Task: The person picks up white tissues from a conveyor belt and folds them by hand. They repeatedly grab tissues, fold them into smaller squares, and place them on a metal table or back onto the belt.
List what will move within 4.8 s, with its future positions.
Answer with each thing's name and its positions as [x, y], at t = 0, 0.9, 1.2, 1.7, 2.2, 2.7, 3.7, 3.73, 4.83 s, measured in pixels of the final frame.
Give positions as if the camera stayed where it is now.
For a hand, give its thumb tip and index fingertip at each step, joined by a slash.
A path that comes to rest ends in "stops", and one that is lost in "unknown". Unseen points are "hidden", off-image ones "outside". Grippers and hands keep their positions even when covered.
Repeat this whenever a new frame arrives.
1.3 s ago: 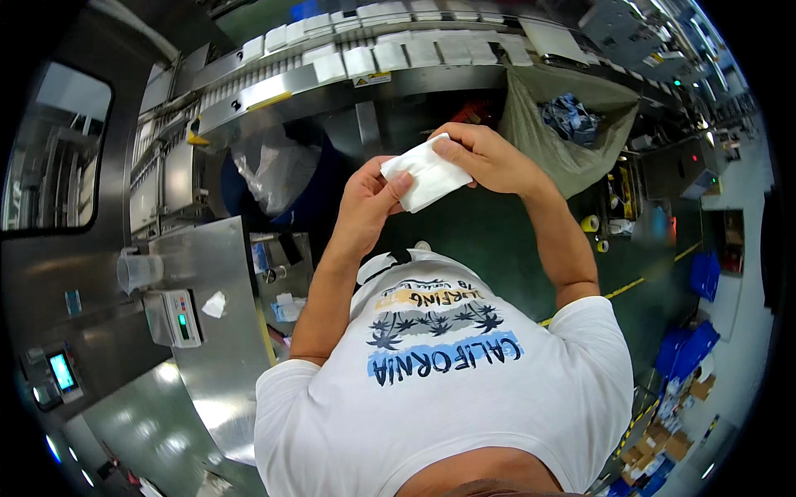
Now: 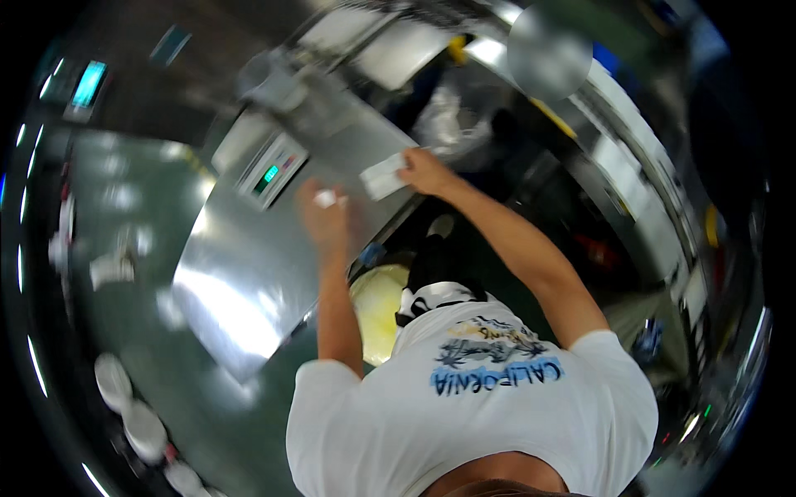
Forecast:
folded white tissue: [384, 176] [405, 200] stops
crumpled white tissue: [326, 199] [582, 318] [659, 415] [665, 439] [662, 446] [660, 444] [645, 453] [647, 450] [648, 433]
left hand: [339, 190]/[316, 182] [537, 265]/[546, 223] [609, 342]/[633, 306] [612, 352]/[636, 312] [626, 342]/[642, 307] [621, 351]/[655, 320] [602, 352]/[638, 339] [602, 354]/[637, 339] [603, 361]/[631, 333]
right hand: [397, 174]/[404, 165] [529, 303]/[537, 256] [600, 352]/[616, 332] [631, 358]/[642, 346] [624, 369]/[632, 350] [617, 359]/[634, 334] [602, 383]/[623, 375] [604, 378]/[622, 372] [619, 366]/[622, 358]

